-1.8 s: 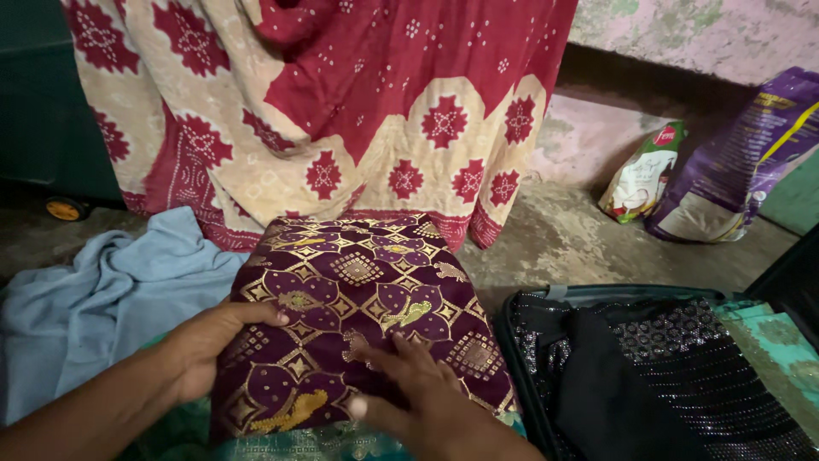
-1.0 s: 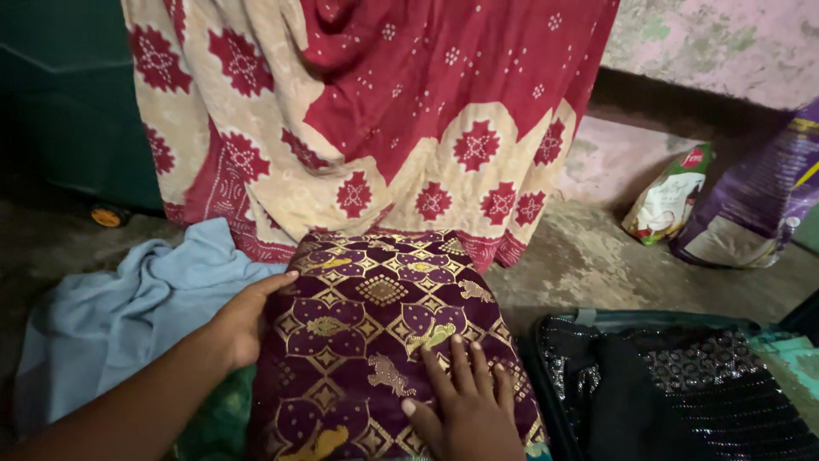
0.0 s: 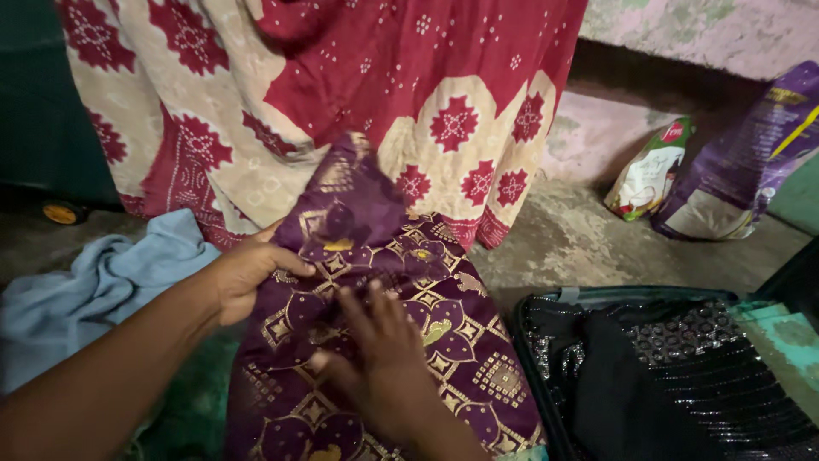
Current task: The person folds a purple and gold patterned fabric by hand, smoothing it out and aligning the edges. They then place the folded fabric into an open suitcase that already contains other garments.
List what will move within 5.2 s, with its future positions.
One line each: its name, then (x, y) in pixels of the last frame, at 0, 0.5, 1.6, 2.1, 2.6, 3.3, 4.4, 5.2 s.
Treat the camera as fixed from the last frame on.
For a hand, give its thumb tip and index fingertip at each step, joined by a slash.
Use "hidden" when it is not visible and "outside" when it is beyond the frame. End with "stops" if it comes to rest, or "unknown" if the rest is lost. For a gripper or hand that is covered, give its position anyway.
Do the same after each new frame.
purple and gold patterned fabric: (365, 320) (386, 339) (387, 342) (399, 353) (386, 351) (381, 359) (382, 354) (375, 356)
left hand: (308, 269)/(325, 224) (313, 293)/(292, 278) (337, 364)/(333, 324) (280, 366)/(259, 370) (263, 372)/(286, 398) (337, 410)/(305, 345) outside outside/(334, 451)
right hand: (317, 360)/(348, 289) (342, 383)/(370, 314) (352, 386)/(357, 327) (274, 448)/(290, 363) outside/(258, 410) (363, 430)/(348, 405) outside/(364, 453) (440, 445)/(427, 442)

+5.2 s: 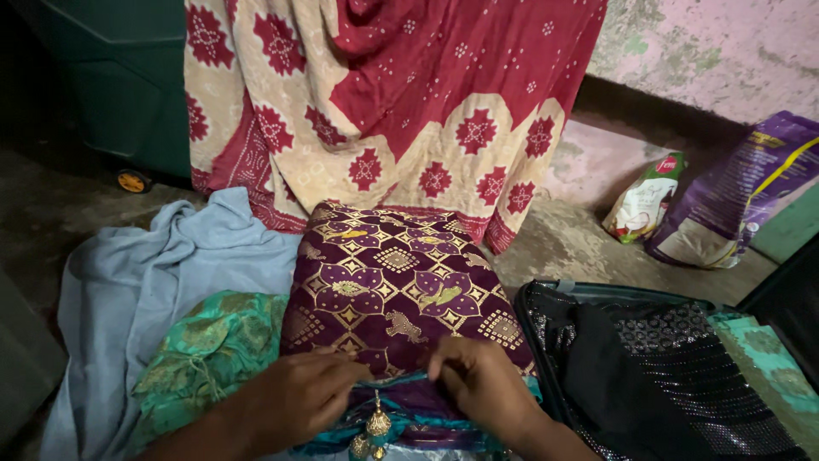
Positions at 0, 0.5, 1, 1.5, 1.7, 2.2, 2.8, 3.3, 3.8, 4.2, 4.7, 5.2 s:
left hand: (348, 399)/(362, 378) (369, 443)/(380, 384) (415, 398)/(418, 356) (403, 384)/(417, 351) (407, 385)/(422, 348) (437, 389)/(445, 354) (431, 383)/(435, 352) (420, 377)/(425, 356) stops
right hand: (448, 384)/(436, 380) (424, 448)/(411, 392) (444, 394)/(431, 373) (474, 433)/(469, 418) (472, 425)/(459, 390) (464, 383)/(456, 370) (376, 439)/(388, 420) (435, 421)/(424, 438) (433, 416)/(418, 441) (434, 426)/(421, 434) (419, 450)/(411, 443) (380, 459)/(380, 459)

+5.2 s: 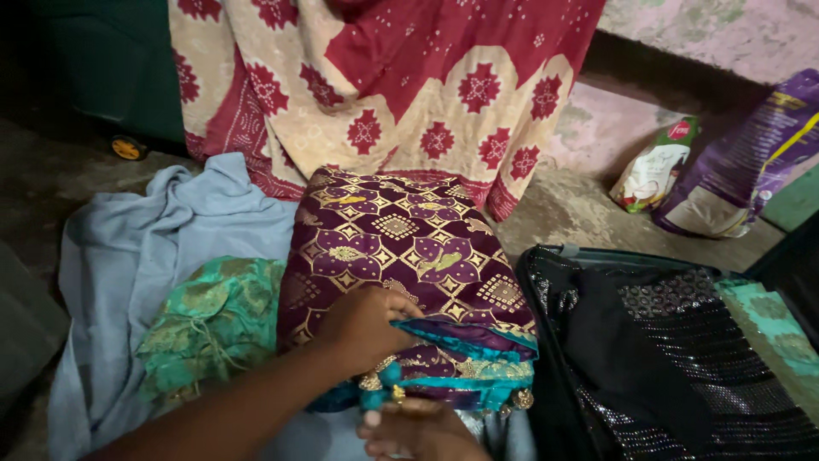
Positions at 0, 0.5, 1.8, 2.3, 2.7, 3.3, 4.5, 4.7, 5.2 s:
purple and gold patterned fabric: (401, 277) (402, 277) (401, 279) (404, 277) (413, 276) (395, 266) (386, 267) stops
left hand: (413, 344)/(419, 320) (415, 346)/(421, 319) (414, 347)/(421, 324) (418, 346)/(425, 320) (455, 379)/(486, 318) (449, 276)/(425, 254) (453, 301)/(448, 306) (455, 302)/(447, 302) (451, 296)/(438, 299)
right hand: (373, 420)/(373, 420) (413, 393)/(398, 399) (428, 376)/(405, 401) (522, 318)/(502, 338) (508, 332)/(508, 325) (448, 330)/(439, 319) (492, 332)/(496, 316) (496, 355)/(510, 316) (461, 342)/(469, 318)

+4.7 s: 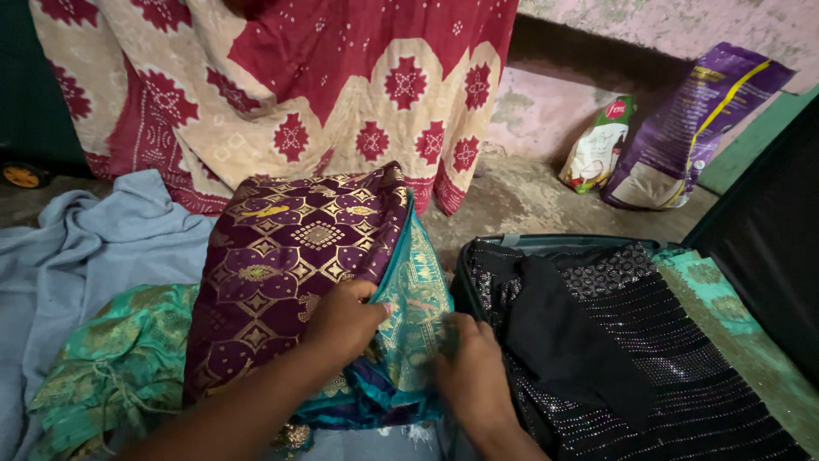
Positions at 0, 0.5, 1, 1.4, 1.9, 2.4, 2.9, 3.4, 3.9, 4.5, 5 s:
left hand: (391, 307)/(386, 308) (388, 301)/(378, 305) (393, 307)/(373, 316) (391, 316)/(374, 292) (388, 324)/(381, 277) (386, 312)/(367, 288) (384, 314)/(364, 289) (387, 314)/(368, 292) (389, 302)/(361, 286) (392, 323)/(350, 278) (396, 320)/(353, 276)
right hand: (440, 355)/(451, 313) (398, 348)/(407, 321) (385, 359)/(399, 316) (432, 316)/(422, 337) (393, 310)/(388, 309) (388, 349)/(404, 315) (433, 348)/(473, 325) (440, 346)/(449, 343) (392, 344)/(398, 341) (438, 335)/(469, 325) (411, 340)/(409, 334)

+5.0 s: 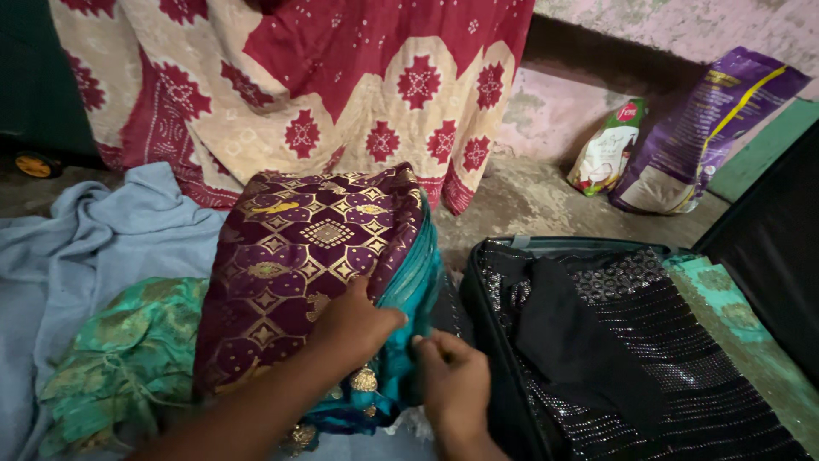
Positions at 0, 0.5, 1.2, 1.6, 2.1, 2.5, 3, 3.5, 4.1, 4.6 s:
purple and gold patterned fabric: (325, 280) (323, 280) (323, 277) (329, 279) (328, 282) (330, 282) (326, 277) (318, 283) (312, 273) (308, 281)
left hand: (403, 318)/(360, 274) (411, 319)/(361, 271) (405, 319)/(364, 279) (439, 305)/(419, 320) (299, 277)/(228, 252) (275, 270)/(246, 274) (220, 207)/(244, 225) (229, 227)/(242, 238) (235, 215)/(252, 226) (215, 225)/(231, 215)
right hand: (418, 340)/(415, 333) (434, 344)/(419, 338) (450, 260)/(420, 297) (429, 254)/(409, 294) (416, 286)/(409, 297) (416, 254)/(408, 269) (423, 258)/(411, 275) (420, 254)/(406, 275) (410, 240)/(405, 239) (405, 223)/(397, 237)

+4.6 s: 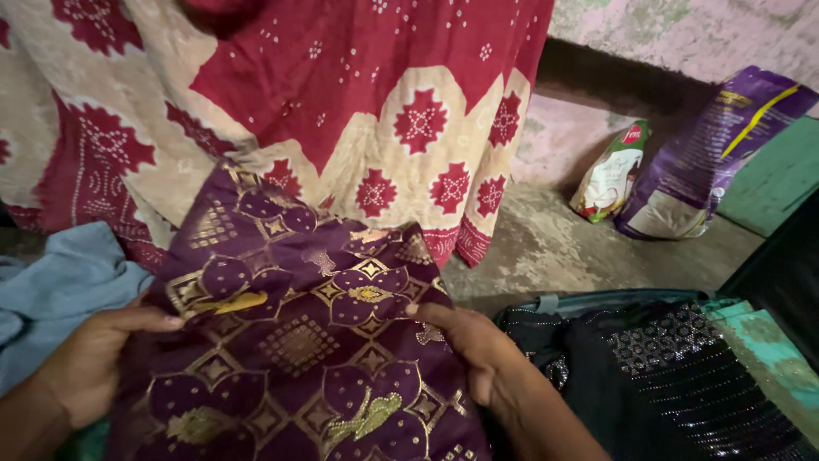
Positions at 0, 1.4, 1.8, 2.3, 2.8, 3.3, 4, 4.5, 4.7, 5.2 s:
purple and gold patterned fabric: (294, 391) outside outside outside outside outside outside outside stops
left hand: (174, 324)/(198, 301) (527, 357)/(600, 336) outside (584, 406)/(573, 378) (635, 401)/(597, 361) (613, 372)/(534, 328) (590, 341)/(560, 299) (588, 360)/(548, 343) (591, 359)/(551, 339) (590, 370)/(550, 345)
right hand: (415, 311)/(405, 323) outside outside (814, 444)/(787, 431) outside/(802, 406) (744, 375)/(760, 399) (722, 341)/(746, 336) (710, 350)/(734, 348) (709, 352)/(731, 351) (709, 354)/(730, 354)

